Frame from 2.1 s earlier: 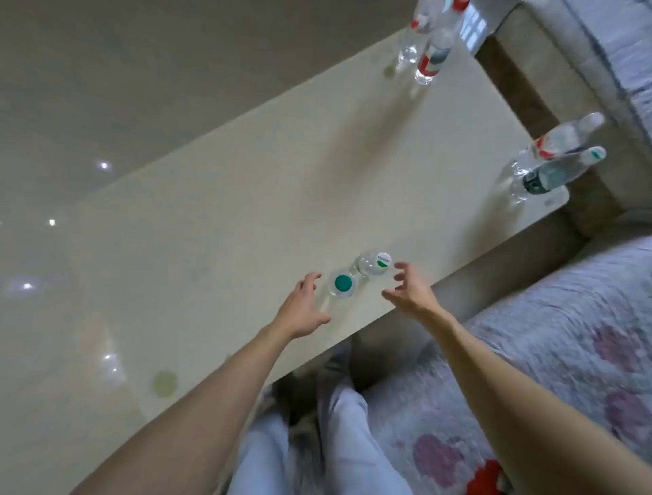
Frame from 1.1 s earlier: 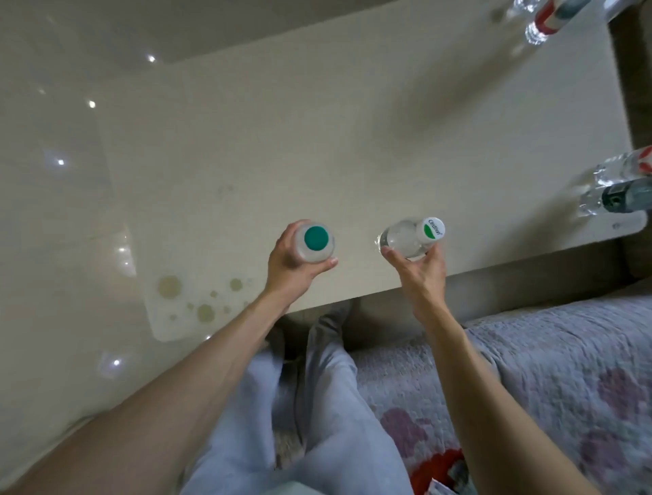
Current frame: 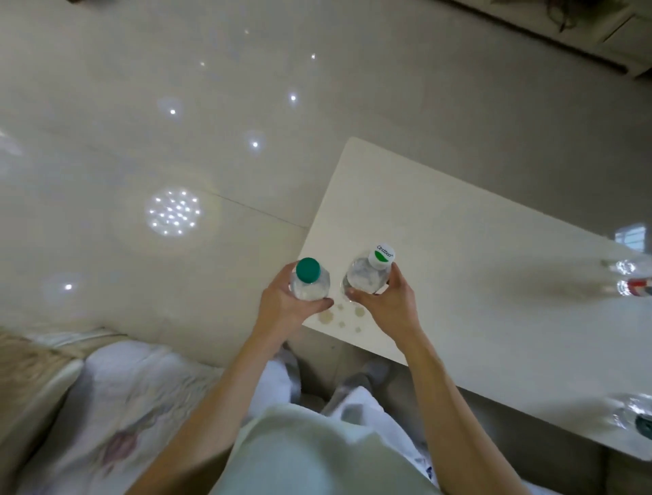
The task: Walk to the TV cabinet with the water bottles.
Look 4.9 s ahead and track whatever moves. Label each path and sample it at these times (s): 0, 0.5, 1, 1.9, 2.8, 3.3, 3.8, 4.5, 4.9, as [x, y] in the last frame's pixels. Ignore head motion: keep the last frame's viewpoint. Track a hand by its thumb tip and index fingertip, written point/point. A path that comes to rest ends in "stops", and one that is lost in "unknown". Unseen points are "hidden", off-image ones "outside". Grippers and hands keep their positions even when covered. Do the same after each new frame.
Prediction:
clear bottle with teal cap: [310, 281] [223, 235] [234, 222] outside outside outside outside outside outside
clear bottle with white-and-green cap and green label: [368, 272] [324, 231] [318, 214] [80, 103] outside outside outside outside outside
left hand: [333, 301]/[309, 269] [251, 259]/[227, 221] [266, 246]/[237, 212] outside outside outside outside outside outside
right hand: [345, 288]/[370, 261] [302, 249]/[328, 221] [296, 232]/[324, 195] [40, 117]/[82, 84] outside outside outside outside outside

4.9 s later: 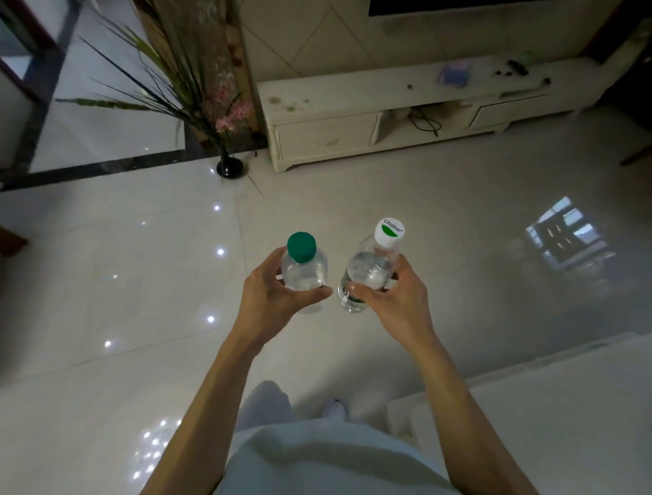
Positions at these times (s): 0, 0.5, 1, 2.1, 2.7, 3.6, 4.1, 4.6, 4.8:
clear bottle with teal cap: [305, 267] [362, 179] [397, 108] [524, 46] outside outside outside outside outside
clear bottle with white-and-green cap and green label: [370, 268] [409, 195] [445, 124] [564, 69] [585, 20] outside outside outside outside
left hand: [329, 288]/[304, 249] [379, 194]/[364, 168] [407, 121]/[399, 101] [532, 58]/[528, 43] [571, 2]/outside outside outside outside outside
right hand: [349, 283]/[372, 254] [392, 203]/[412, 187] [425, 128]/[449, 119] [544, 70]/[566, 67] [565, 24]/[590, 18] outside outside outside outside

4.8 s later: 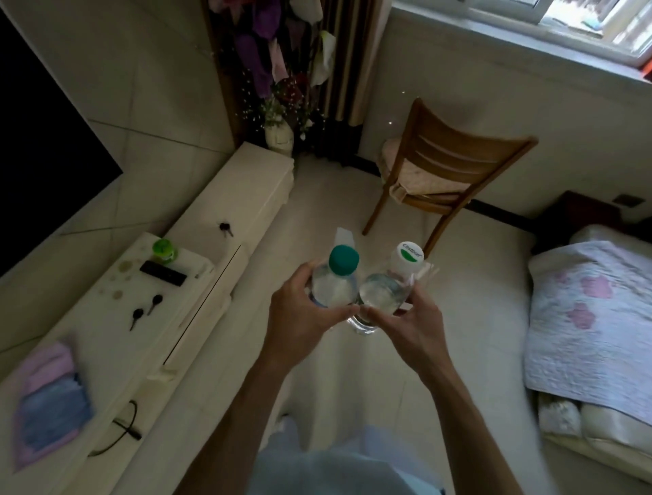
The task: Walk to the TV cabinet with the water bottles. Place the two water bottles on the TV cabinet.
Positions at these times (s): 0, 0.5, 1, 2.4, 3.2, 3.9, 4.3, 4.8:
clear bottle with teal cap: [335, 283] [395, 166] [369, 125] [246, 92] [241, 169] [234, 166] stops
clear bottle with white-and-green cap and green label: [387, 289] [442, 148] [416, 90] [254, 59] [242, 147] [236, 149] stops
left hand: [362, 309]/[332, 266] [408, 195]/[377, 175] [378, 153]/[348, 142] [263, 106]/[239, 114] [254, 175]/[237, 181] [244, 173]/[230, 174] [248, 178]/[227, 177] [231, 154]/[230, 159]
right hand: [360, 310]/[383, 281] [398, 205]/[409, 179] [377, 161]/[378, 140] [267, 119]/[258, 113] [257, 180]/[250, 172] [244, 177]/[243, 168] [247, 180]/[246, 169] [243, 144]/[245, 150]

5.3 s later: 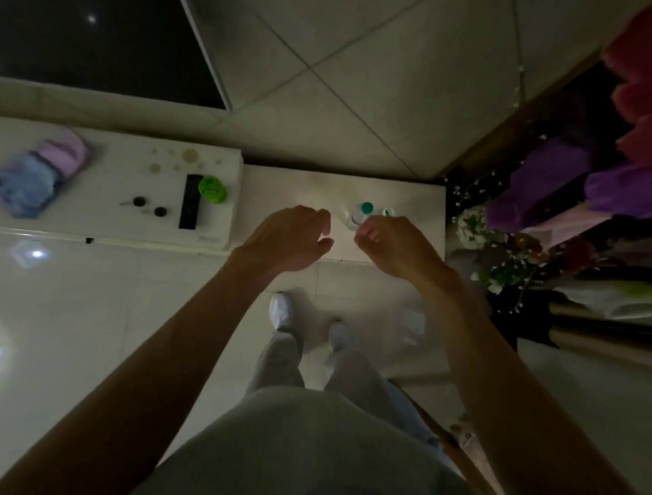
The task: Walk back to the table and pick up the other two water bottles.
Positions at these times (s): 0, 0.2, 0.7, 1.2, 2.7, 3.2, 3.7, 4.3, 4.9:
left hand: [334, 235]/[328, 224] [327, 264]/[316, 248] [227, 396]/[207, 365] outside unknown
right hand: [358, 233]/[359, 235] [356, 258]/[359, 256] [291, 328]/[292, 310] outside outside outside outside unknown

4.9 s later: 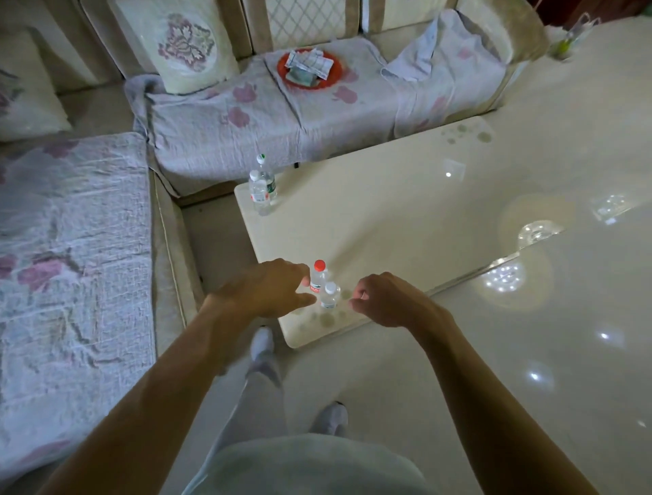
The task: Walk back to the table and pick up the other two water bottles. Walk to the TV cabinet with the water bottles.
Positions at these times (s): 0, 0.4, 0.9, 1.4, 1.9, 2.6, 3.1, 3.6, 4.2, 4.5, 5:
clear bottle with red cap: [318, 278] [318, 278] [318, 278] [318, 278] [315, 277] [331, 217] [334, 205] [316, 235] [336, 369] outside outside
clear bottle with white cap and red-white label: [329, 297] [329, 297] [329, 297] [329, 297] [331, 298] [381, 234] [397, 236] [359, 278] [378, 466] outside outside
left hand: [316, 294]/[310, 280] [292, 234]/[289, 231] [296, 254]/[297, 252] [307, 283]/[312, 259] [318, 287]/[323, 269] [342, 232]/[332, 205] [341, 228]/[340, 196] [308, 257]/[330, 223] [306, 403]/[358, 366] outside outside
right hand: [353, 301]/[373, 309] [330, 257]/[339, 268] [332, 288]/[343, 281] [325, 306]/[345, 291] [317, 303]/[333, 292] [358, 242]/[378, 235] [373, 244]/[401, 236] [328, 277]/[369, 277] [334, 441]/[390, 463] outside outside

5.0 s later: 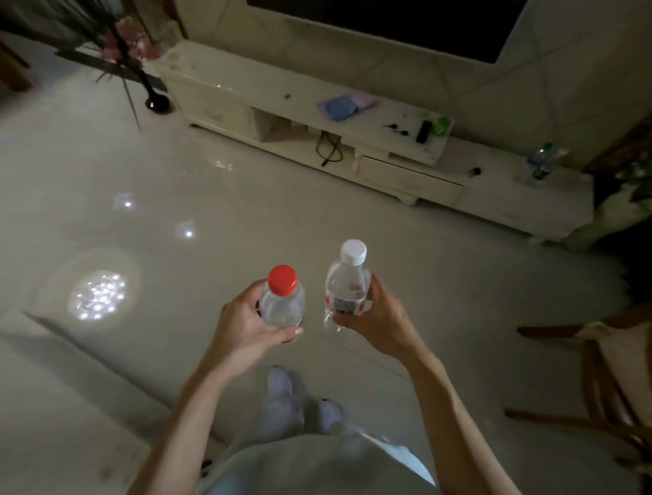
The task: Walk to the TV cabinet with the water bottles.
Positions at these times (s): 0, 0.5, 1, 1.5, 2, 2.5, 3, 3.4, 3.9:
clear bottle with red cap: [282, 300] [342, 242] [386, 191] [470, 184] [557, 163] [572, 132] [575, 76] [576, 71] [599, 60]
clear bottle with white cap and red-white label: [347, 285] [399, 257] [441, 240] [521, 229] [609, 205] [596, 165] [620, 110] [609, 99] [630, 71]
left hand: [302, 335]/[291, 293] [348, 272]/[347, 236] [389, 218]/[394, 189] [470, 212]/[475, 183] [563, 191]/[563, 162] [578, 151]/[574, 131] [583, 90]/[575, 75] [583, 85]/[575, 72] [617, 69]/[595, 61]
right hand: [334, 319]/[350, 280] [377, 274]/[404, 251] [409, 247]/[447, 236] [490, 235]/[525, 225] [583, 209]/[613, 202] [572, 172]/[603, 161] [594, 115]/[625, 104] [588, 103]/[616, 93] [618, 76]/[629, 69]

